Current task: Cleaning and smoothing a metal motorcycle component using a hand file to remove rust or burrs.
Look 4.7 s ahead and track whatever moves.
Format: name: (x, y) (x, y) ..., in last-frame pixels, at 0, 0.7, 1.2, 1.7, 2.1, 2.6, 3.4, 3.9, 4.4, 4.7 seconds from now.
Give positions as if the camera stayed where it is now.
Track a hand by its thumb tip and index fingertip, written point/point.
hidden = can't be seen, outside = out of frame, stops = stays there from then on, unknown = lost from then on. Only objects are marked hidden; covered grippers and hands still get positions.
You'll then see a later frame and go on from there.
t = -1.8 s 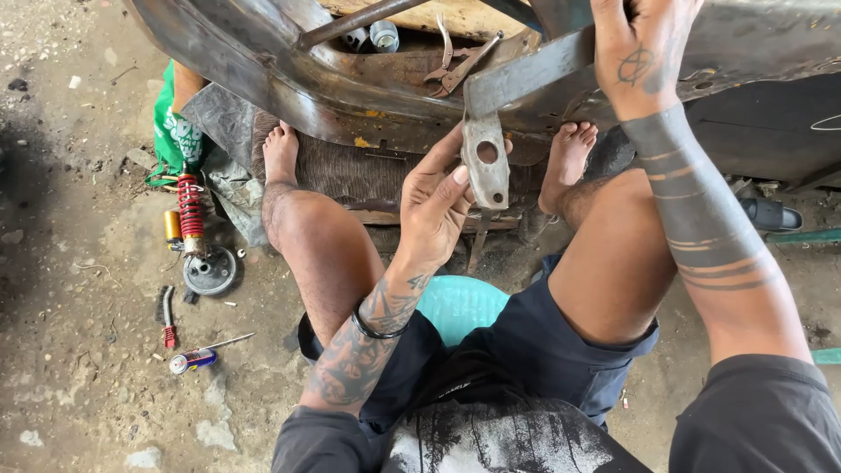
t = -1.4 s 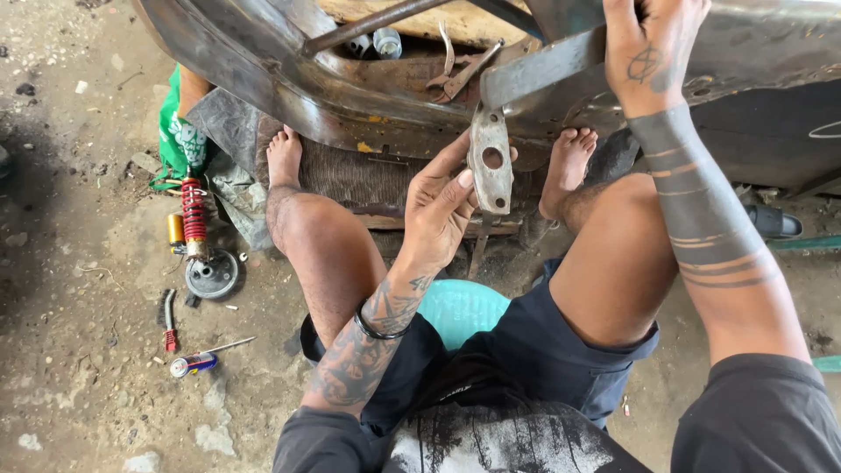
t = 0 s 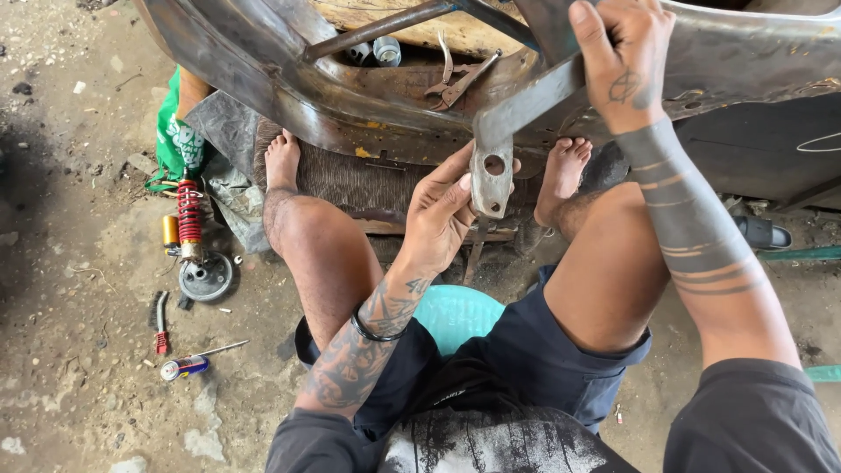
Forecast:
oval metal flange plate with three holes: (493, 168) (495, 179) (503, 174) (497, 181) (484, 164) (468, 147) (473, 149) (477, 156) (487, 169) (480, 167)
wire brush with flat dark handle: (559, 85) (553, 101) (553, 97) (551, 106) (552, 99) (533, 128) (547, 117) (565, 93) stops
left hand: (468, 182)/(482, 137) (470, 185)/(489, 143) (470, 179)/(501, 160) (468, 173)/(494, 149) (460, 171)/(471, 133) (447, 164)/(454, 127) (444, 166)/(455, 131) (454, 169)/(464, 136) (456, 179)/(479, 144) (456, 174)/(474, 144)
right hand: (577, 5)/(626, 53) (566, 19)/(609, 62) (569, 7)/(612, 57) (568, 22)/(609, 67) (560, 24)/(612, 64) (521, 57)/(573, 98) (541, 43)/(598, 79) (563, 26)/(616, 68) (570, 15)/(620, 66) (569, 17)/(621, 64)

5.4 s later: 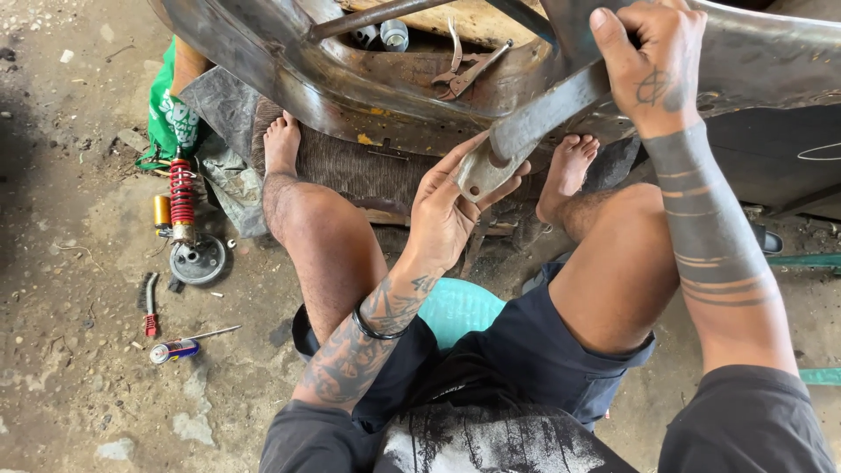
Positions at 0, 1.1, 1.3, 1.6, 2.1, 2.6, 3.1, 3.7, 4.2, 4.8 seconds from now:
oval metal flange plate with three holes: (494, 164) (499, 168) (500, 172) (502, 176) (500, 164) (502, 162) (506, 166) (515, 184) (507, 163) (508, 163)
wire brush with flat dark handle: (580, 89) (587, 91) (581, 106) (580, 108) (614, 70) (592, 76) (579, 90) (561, 117) (571, 109) (571, 112)
left hand: (471, 168)/(493, 135) (477, 172)/(498, 141) (478, 170)/(503, 143) (482, 170)/(507, 145) (468, 169)/(494, 142) (468, 173)/(494, 142) (473, 174)/(498, 145) (481, 170)/(507, 152) (485, 170)/(495, 142) (490, 177)/(495, 142)
right hand: (595, 9)/(651, 62) (598, 15)/(648, 63) (588, 23)/(637, 65) (584, 23)/(639, 64) outside/(640, 43) outside/(664, 48) (605, 5)/(647, 60) (580, 24)/(626, 68) (574, 28)/(622, 69) (560, 43)/(610, 80)

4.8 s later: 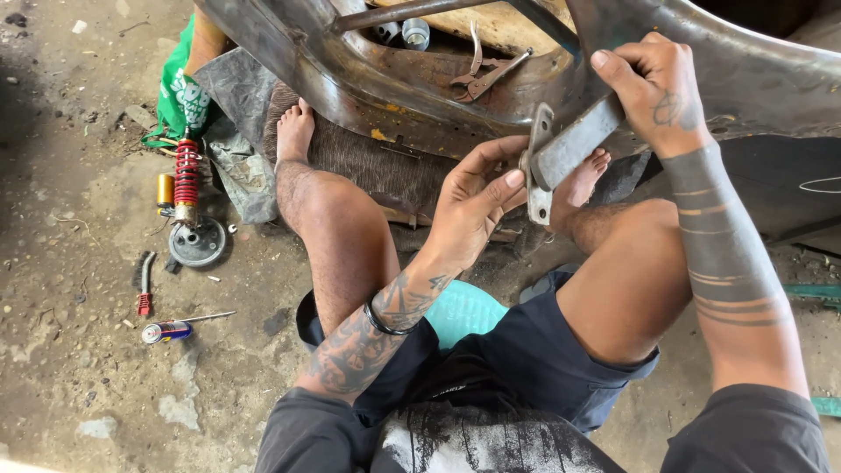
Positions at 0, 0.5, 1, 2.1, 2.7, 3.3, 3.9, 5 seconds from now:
oval metal flange plate with three holes: (537, 166) (538, 167) (534, 181) (513, 170) (518, 187) (518, 202) (524, 209) (481, 160)
wire brush with flat dark handle: (598, 121) (595, 129) (595, 125) (576, 119) (569, 140) stops
left hand: (518, 178)/(525, 144) (518, 178)/(528, 143) (513, 167)/(534, 150) (490, 160)/(517, 156) (493, 166)/(514, 164) (497, 168)/(522, 181) (504, 169)/(525, 190) (460, 153)/(489, 152)
right hand: (595, 53)/(640, 93) (589, 56)/(630, 96) (594, 51)/(637, 93) (585, 54)/(628, 96) (566, 71)/(618, 102) (575, 64)/(620, 99) (576, 63)/(614, 97) (576, 63)/(624, 97)

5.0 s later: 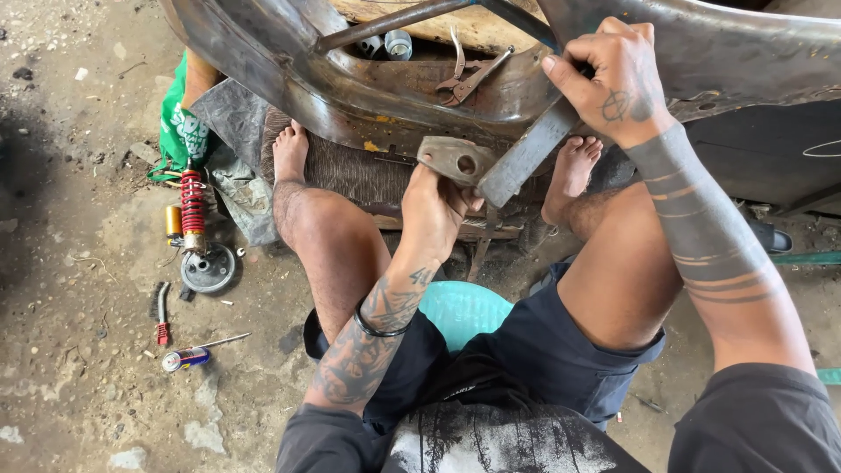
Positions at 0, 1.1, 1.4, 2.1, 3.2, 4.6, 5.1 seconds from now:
oval metal flange plate with three holes: (464, 163) (501, 190) (488, 180) (479, 170) (508, 185) (505, 187) (496, 180)
wire brush with flat dark handle: (549, 129) (555, 124) (563, 123) (565, 117) (567, 108) (562, 116) (560, 116)
left hand: (442, 159)/(470, 154) (474, 170)/(498, 170) (461, 168)/(487, 158) (457, 166)/(481, 159) (479, 171)/(500, 171) (484, 181)/(505, 172) (477, 175)/(496, 165)
right hand: (545, 59)/(596, 87) (566, 46)/(606, 79) (568, 48)/(615, 80) (576, 42)/(619, 77) (583, 34)/(624, 73) (578, 41)/(624, 79) (578, 44)/(620, 77)

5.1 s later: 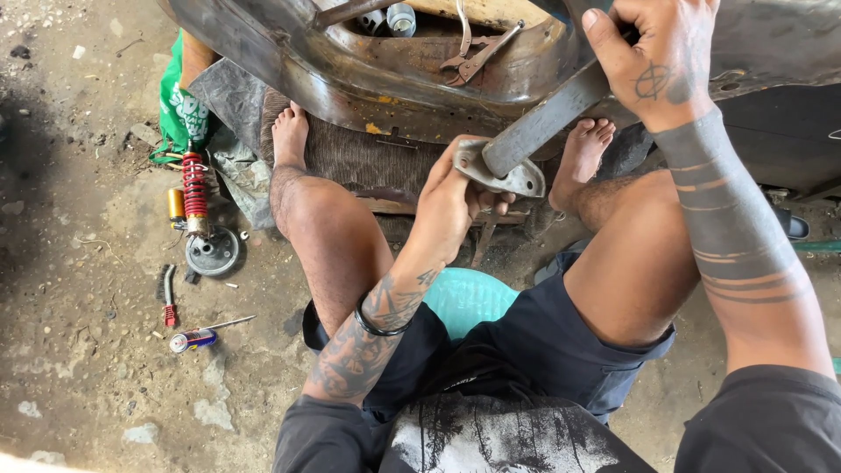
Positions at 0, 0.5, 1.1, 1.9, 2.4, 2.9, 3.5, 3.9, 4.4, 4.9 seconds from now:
oval metal flange plate with three holes: (499, 168) (538, 203) (455, 133) (446, 2) (461, 23) outside outside outside outside outside
wire brush with flat dark handle: (570, 99) (567, 105) (605, 41) (604, 24) outside outside outside outside (494, 11) (496, 13)
left hand: (479, 162)/(500, 153) (511, 184)/(539, 188) (423, 145)/(433, 118) (419, 21)/outside outside outside outside outside outside outside
right hand: (592, 18)/(637, 55) (570, 24)/(622, 60) outside/(635, 61) outside/(599, 90) (618, 27)/(589, 50) (547, 32)/outside (527, 58)/outside (533, 52)/outside (524, 71)/outside (531, 66)/outside

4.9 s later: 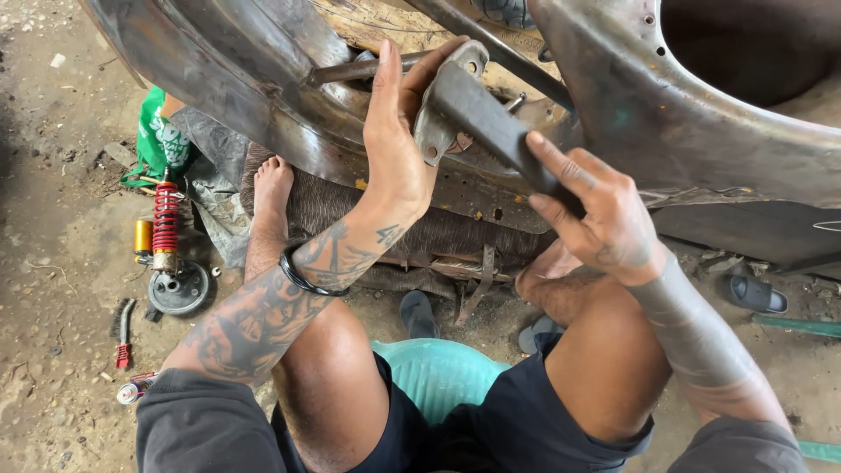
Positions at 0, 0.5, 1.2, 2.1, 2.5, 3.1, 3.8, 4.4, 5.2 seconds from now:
wire brush with flat dark handle: (506, 137) (520, 112) (498, 146) (515, 126) (515, 134) (527, 119) (488, 156) (491, 154) (522, 119)
left hand: (382, 57)/(458, 39) (395, 53)/(455, 38) (379, 48)/(454, 35) (344, 50)/(450, 37) (358, 51)/(459, 43) (361, 48)/(457, 47) (350, 49)/(449, 46) (348, 52)/(445, 47) (356, 52)/(446, 52)
right hand: (540, 193)/(552, 126) (536, 179)/(546, 112) (531, 203)/(534, 138) (536, 191)/(545, 125) (534, 195)/(543, 128) (539, 185)/(551, 118) (524, 206)/(533, 138) (527, 202)/(535, 135) (535, 187)/(545, 120)

